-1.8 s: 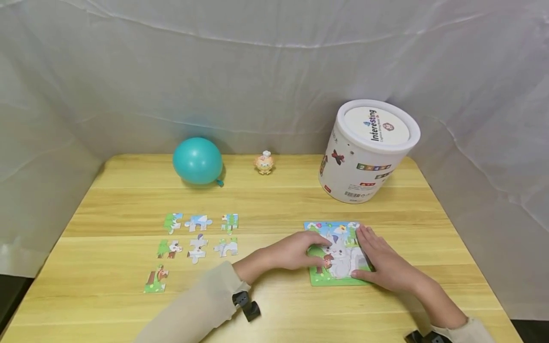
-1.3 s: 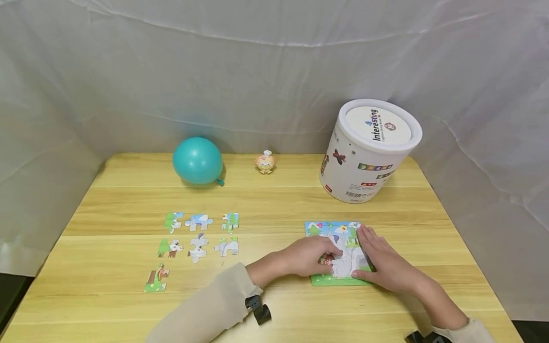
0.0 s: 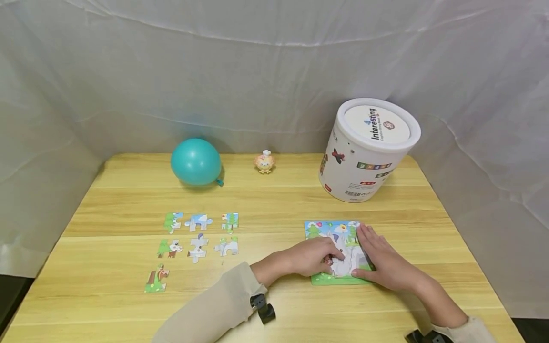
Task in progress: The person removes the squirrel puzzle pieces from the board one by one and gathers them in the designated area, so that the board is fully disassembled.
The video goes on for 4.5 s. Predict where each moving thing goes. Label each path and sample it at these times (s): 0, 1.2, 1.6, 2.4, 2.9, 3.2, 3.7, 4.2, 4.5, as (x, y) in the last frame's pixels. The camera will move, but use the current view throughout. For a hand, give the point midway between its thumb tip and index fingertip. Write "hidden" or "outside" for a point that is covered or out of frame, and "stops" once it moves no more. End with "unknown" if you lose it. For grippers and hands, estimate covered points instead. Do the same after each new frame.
gray squirrel body puzzle piece: (341, 267) (329, 254) (297, 249) (229, 264) (196, 276) stops
left hand: (340, 265) (324, 251) (293, 246) (223, 262) (191, 275) (191, 273) (193, 273) (203, 259) (224, 243)

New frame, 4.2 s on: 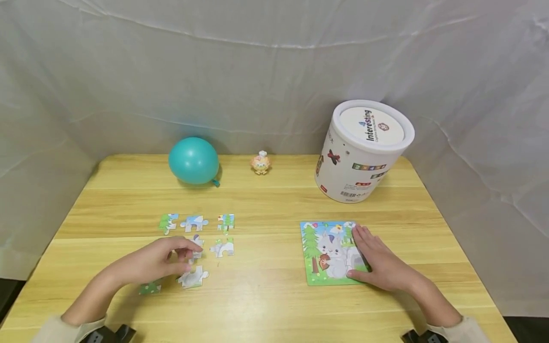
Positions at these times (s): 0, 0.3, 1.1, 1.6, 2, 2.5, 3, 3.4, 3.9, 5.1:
green and gray corner puzzle piece: (356, 263) (356, 263) (356, 263) (356, 263) (356, 263) (356, 263) (356, 263) (357, 264) (357, 262) (302, 255)
left hand: (199, 260) (220, 244) (308, 241) (339, 254) (346, 257) (349, 262) (351, 263) (350, 261) (353, 259) (302, 246)

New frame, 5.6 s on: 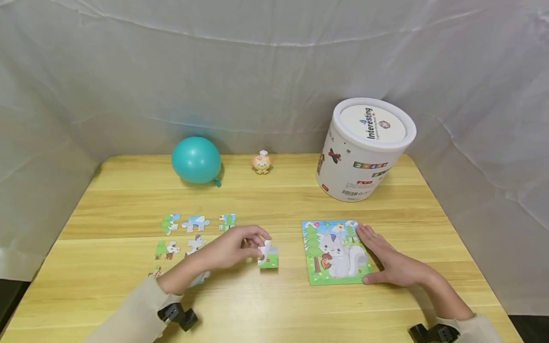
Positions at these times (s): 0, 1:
green and gray corner puzzle piece: (269, 257) (222, 275)
left hand: (269, 247) (223, 267)

